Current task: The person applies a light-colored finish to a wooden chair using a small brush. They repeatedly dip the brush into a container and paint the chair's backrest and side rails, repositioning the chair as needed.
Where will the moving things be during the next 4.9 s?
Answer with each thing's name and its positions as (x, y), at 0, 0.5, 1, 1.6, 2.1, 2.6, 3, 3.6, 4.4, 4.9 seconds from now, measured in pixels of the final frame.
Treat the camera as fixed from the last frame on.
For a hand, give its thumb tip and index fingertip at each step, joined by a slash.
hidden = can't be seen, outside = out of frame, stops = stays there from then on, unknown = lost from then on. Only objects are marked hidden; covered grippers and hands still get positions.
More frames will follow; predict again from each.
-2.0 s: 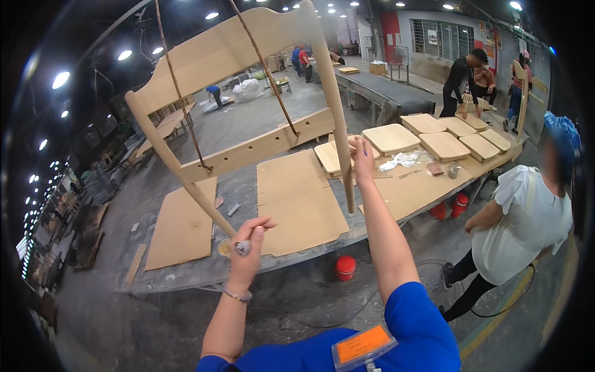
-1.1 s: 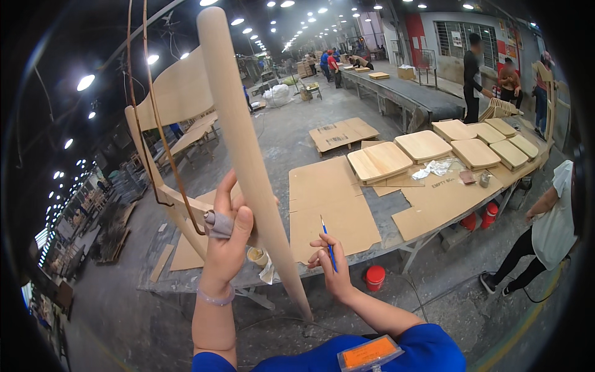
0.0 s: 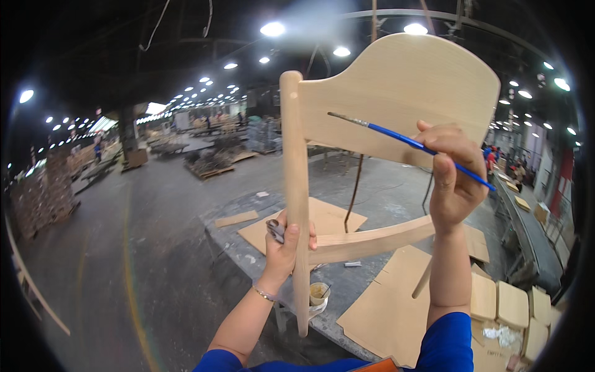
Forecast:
wooden chair back frame: (390, 126) (362, 131) (342, 136) (335, 136) (338, 134) (331, 135) (325, 134) (321, 136) (317, 137) (314, 140)
small blue paintbrush: (414, 144) (395, 109) (381, 119) (379, 114) (384, 109) (374, 113) (364, 114) (359, 115) (352, 116) (347, 122)
rolled grey sandpaper: (276, 230) (269, 246) (261, 263) (259, 267) (263, 269) (259, 267) (256, 263) (255, 259) (254, 255) (256, 250)
left hand: (294, 222)/(306, 216) (291, 237)/(297, 217) (284, 250)/(284, 233) (285, 255)/(279, 226) (288, 256)/(285, 236) (283, 253)/(280, 237) (278, 248)/(276, 234) unknown
right hand: (432, 154)/(429, 140) (407, 111)/(404, 101) (397, 121)/(397, 114) (397, 115)/(393, 108) (399, 109)/(395, 103) (389, 113)/(386, 107) (378, 115)/(376, 108) (370, 114)/(367, 109) (363, 116)/(364, 110) (356, 120)/(357, 114)

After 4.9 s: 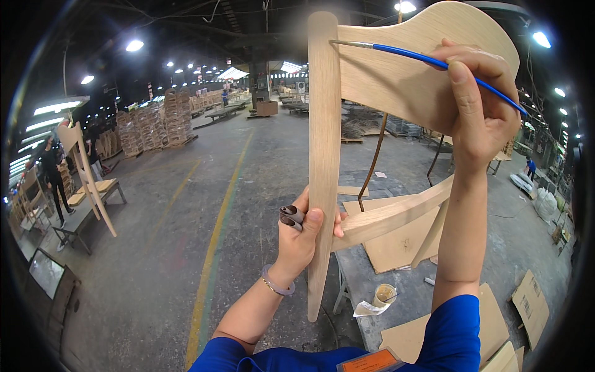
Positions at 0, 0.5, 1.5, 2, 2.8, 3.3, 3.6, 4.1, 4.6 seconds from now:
wooden chair back frame: (405, 99) (400, 96) (392, 96) (389, 97) (381, 95) (378, 93) (378, 93) (375, 92) (371, 90)
small blue paintbrush: (437, 62) (430, 61) (421, 64) (414, 68) (403, 64) (401, 60) (403, 59) (400, 64) (395, 61)
rolled grey sandpaper: (292, 217) (293, 209) (290, 205) (292, 202) (288, 197) (284, 197) stops
left hand: (317, 210)/(332, 201) (317, 203)/(332, 194) (311, 196)/(325, 192) (312, 194)/(327, 190) (308, 189)/(323, 185) (306, 189)/(321, 185) (306, 187)/(320, 177) (307, 184)/(320, 181) (306, 183)/(314, 164)
right hand: (451, 62)/(452, 53) (443, 63)/(443, 54) (431, 62)/(429, 55) (426, 68)/(425, 61) (420, 64)/(417, 58) (417, 62)/(415, 56) (415, 60)/(410, 51) (416, 64)/(412, 58) (414, 63)/(411, 56)

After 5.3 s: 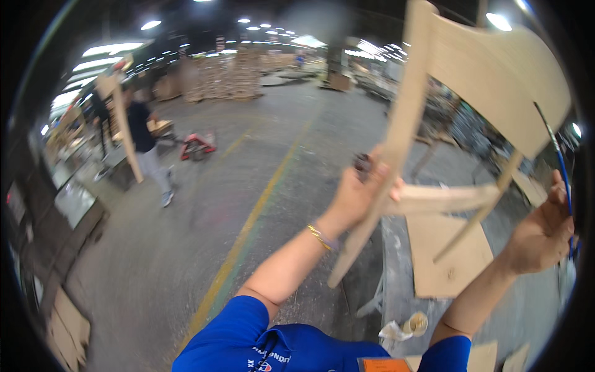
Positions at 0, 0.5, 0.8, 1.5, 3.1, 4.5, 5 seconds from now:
wooden chair back frame: (483, 93) (421, 32) (443, 43) (481, 58) (447, 68) (439, 63) (437, 62)
small blue paintbrush: (562, 172) (483, 336) (430, 334) (435, 327) (536, 143) (532, 131) (529, 127)
rolled grey sandpaper: (363, 166) (318, 94) (313, 85) (450, 177) (427, 177) (422, 173) (421, 171)
left hand: (386, 162)/(392, 155) (335, 94)/(352, 88) (325, 83)/(346, 81) (445, 171)/(463, 160) (426, 178)/(434, 166) (421, 174)/(429, 160) (419, 172)/(427, 159)
right hand: (571, 228)/(570, 199) (486, 339)/(485, 334) (436, 334)/(434, 335) (446, 327)/(438, 327) (540, 142)/(537, 139) (534, 127)/(531, 125) (532, 123)/(529, 122)

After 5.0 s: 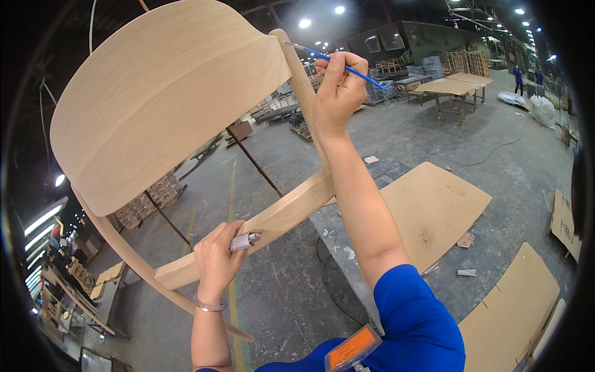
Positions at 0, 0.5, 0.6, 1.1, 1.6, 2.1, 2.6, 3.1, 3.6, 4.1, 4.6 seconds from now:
wooden chair back frame: (181, 126) (179, 128) (179, 129) (175, 131) (172, 134) (169, 136) (167, 135) (166, 138) (166, 139) (163, 144) (164, 140)
small blue paintbrush: (338, 63) (333, 64) (332, 64) (325, 65) (318, 67) (309, 68) (299, 68) (291, 70) (285, 74) (278, 63) (258, 72)
rolled grey sandpaper: (244, 242) (241, 242) (241, 242) (237, 243) (234, 244) (230, 243) (226, 239) (223, 236) (221, 235) (217, 231) (212, 224)
left hand: (244, 243)/(242, 225) (240, 242)/(240, 227) (240, 242)/(240, 226) (237, 244)/(235, 227) (233, 243)/(231, 228) (230, 241)/(228, 227) (225, 240)/(224, 224) (223, 237)/(221, 222) (222, 234)/(218, 220) (219, 230)/(215, 218) (212, 224)/(210, 213)
right hand: (335, 55)/(334, 57) (330, 55)/(328, 57) (328, 54)/(327, 57) (320, 56)/(319, 58) (312, 58)/(313, 60) (305, 61)/(305, 63) (294, 60)/(294, 62) (286, 62)/(285, 66) (280, 67)/(280, 69) (270, 59)/(267, 60) (242, 68)/(247, 70)

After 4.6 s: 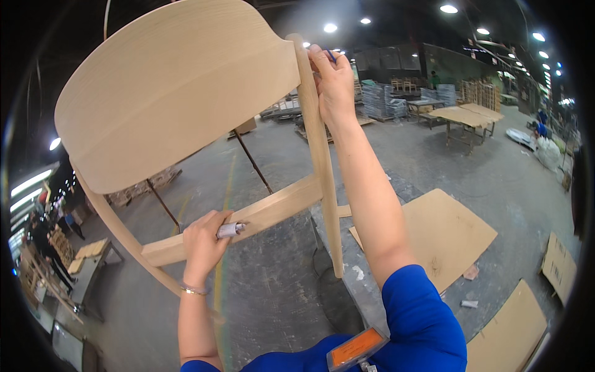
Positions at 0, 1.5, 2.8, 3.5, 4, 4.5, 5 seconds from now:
small blue paintbrush: (331, 57) (321, 49) (320, 49) (302, 52) (302, 56) (310, 55) (295, 57)
rolled grey sandpaper: (231, 230) (218, 222) (210, 226) (208, 229) stops
left hand: (231, 231)/(229, 216) (220, 222)/(220, 207) (211, 226)/(214, 212) (207, 230)/(210, 216) stops
right hand: (315, 47)/(316, 51) (290, 42)/(311, 46) (293, 41)/(301, 47) (269, 46)/(287, 52) (273, 51)/(285, 54) (293, 47)/(297, 53) (266, 52)/(278, 56)

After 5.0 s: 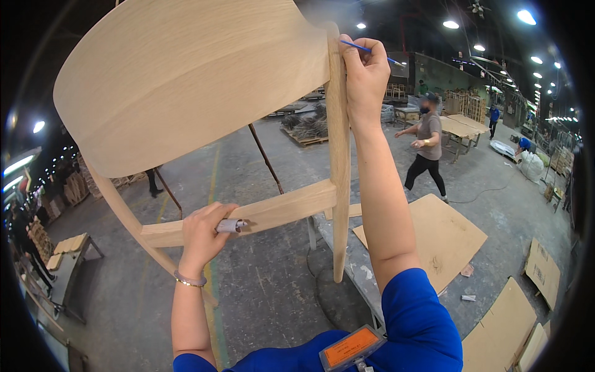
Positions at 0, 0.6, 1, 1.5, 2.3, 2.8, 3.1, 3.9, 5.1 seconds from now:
wooden chair back frame: (200, 98) (203, 114) (173, 117) (143, 117) (139, 123) (139, 123) (139, 123) (126, 136) (221, 203)
small blue paintbrush: (369, 50) (399, 103) (420, 219) (402, 270) (442, 351) (452, 350) (436, 339) (255, 104) (404, 291)
rolled grey sandpaper: (231, 225) (235, 227) (199, 243) (162, 255) (288, 340) (329, 355) (286, 287) (227, 203) (302, 286)
left hand: (227, 227)/(233, 210) (237, 228)/(235, 209) (207, 237)/(202, 224) (173, 236)/(167, 227) outside (336, 356)/(329, 355) (297, 281)/(287, 285) (226, 209)/(223, 201) (312, 287)/(316, 287)
right hand: (343, 37)/(349, 44) (387, 88)/(384, 99) (430, 210)/(407, 213) (410, 264)/(401, 268) (446, 348)/(439, 348) (456, 347)/(450, 347) (443, 335)/(433, 339) (215, 82)/(224, 79) (399, 286)/(401, 290)

